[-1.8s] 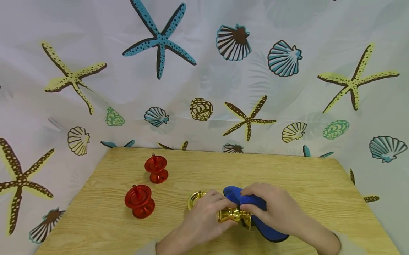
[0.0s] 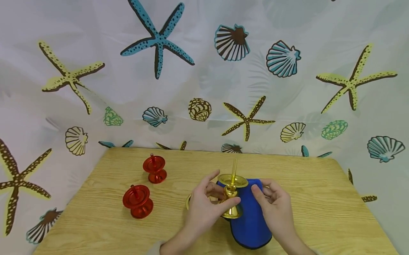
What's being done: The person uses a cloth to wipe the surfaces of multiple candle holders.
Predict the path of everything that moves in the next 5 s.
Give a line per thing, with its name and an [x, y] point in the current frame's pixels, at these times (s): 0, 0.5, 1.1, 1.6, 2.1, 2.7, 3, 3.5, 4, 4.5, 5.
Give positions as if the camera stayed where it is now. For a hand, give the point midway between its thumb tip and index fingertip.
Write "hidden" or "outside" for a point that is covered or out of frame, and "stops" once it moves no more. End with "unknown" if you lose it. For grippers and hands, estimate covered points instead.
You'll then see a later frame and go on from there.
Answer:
gold candle holder: [232, 194] [234, 195] [232, 194] [233, 192] [236, 194] [237, 201] [234, 197] [233, 196] [234, 198] [235, 201] [229, 194]
blue cloth: [249, 214] [252, 218] [254, 214] [257, 217] [255, 216] [255, 217] [256, 214] [259, 218] [255, 219] [255, 219] [260, 212]
left hand: [217, 177] [218, 177] [217, 176] [217, 175] [217, 177] [223, 184] [221, 181] [220, 180] [221, 182] [221, 184] [215, 179]
right hand: [236, 179] [233, 183] [235, 186] [238, 190] [236, 184] [236, 186] [237, 188] [241, 193] [235, 191] [236, 187] [241, 185]

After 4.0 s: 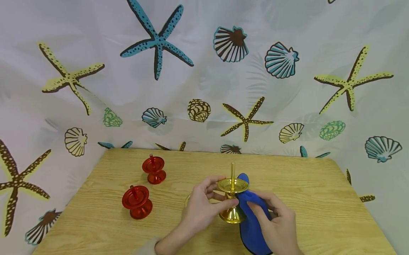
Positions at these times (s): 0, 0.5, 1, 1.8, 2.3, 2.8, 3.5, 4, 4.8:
gold candle holder: [233, 198] [234, 201] [228, 194] [195, 167] [198, 176] [200, 175] stops
blue cloth: [254, 219] [254, 219] [259, 212] [273, 216] [274, 218] stops
left hand: [220, 182] [220, 185] [215, 180] [185, 158] [187, 168] [189, 167] [181, 168] [168, 176] [133, 185]
right hand: [234, 191] [235, 187] [240, 185] [256, 186] [258, 188] stops

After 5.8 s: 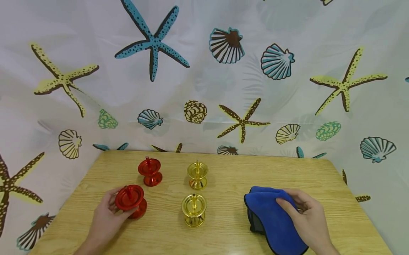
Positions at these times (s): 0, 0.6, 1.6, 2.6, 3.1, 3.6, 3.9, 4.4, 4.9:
red candle holder: [131, 202] [149, 193] [211, 196] [227, 207] [224, 209] [226, 208] [227, 208] [228, 208] [225, 210]
blue cloth: [274, 219] [272, 216] [262, 210] [263, 224] [246, 207] [257, 223] [258, 228] [257, 228] [257, 199]
left hand: [129, 189] [144, 181] [201, 185] [218, 194] stops
right hand: [259, 189] [257, 185] [246, 177] [229, 186] [222, 200] [225, 195] [226, 190] [226, 190] [222, 202]

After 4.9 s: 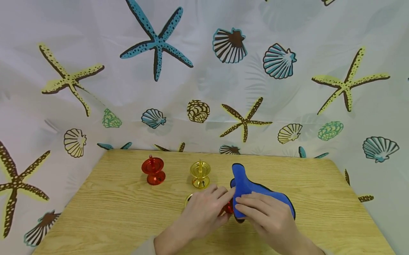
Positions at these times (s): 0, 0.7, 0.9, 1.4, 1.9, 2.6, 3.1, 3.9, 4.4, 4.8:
blue cloth: [259, 196] [257, 216] [258, 218] [264, 223] [260, 224] [256, 227] [257, 224] [256, 210] [255, 217] [252, 228]
right hand: [225, 199] [224, 199] [227, 199] [236, 199] [226, 199] [232, 189] [232, 188] [239, 181] [229, 194] [223, 195]

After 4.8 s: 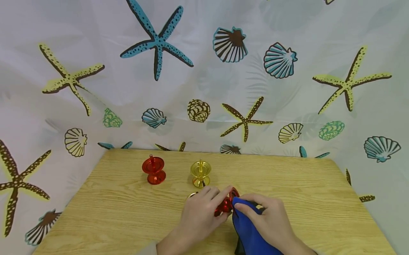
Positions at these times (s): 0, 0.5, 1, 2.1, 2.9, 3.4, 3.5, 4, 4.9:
blue cloth: [252, 229] [253, 223] [254, 218] [253, 226] [262, 220] [253, 217] [252, 216] [252, 225] [254, 220]
right hand: [222, 195] [223, 199] [229, 200] [224, 198] [240, 186] [236, 189] [235, 190] [225, 196] [231, 197]

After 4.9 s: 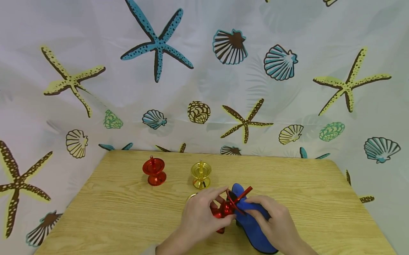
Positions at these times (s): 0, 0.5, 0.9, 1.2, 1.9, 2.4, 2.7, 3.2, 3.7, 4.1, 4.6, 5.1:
red candle holder: [227, 208] [224, 199] [226, 201] [226, 201] stops
blue cloth: [254, 222] [257, 219] [253, 222] [252, 225] [253, 223] [249, 225] [244, 230] [248, 225] [252, 224] [252, 227] [248, 231] [254, 228]
left hand: [218, 194] [214, 184] [215, 185] [216, 186] [216, 186] [215, 187] [215, 190] [214, 188] [215, 188] [216, 189] [216, 192] [215, 188]
right hand: [231, 198] [237, 193] [230, 197] [230, 195] [232, 193] [224, 193] [217, 193] [226, 195] [232, 195] [231, 196] [224, 198] [233, 197]

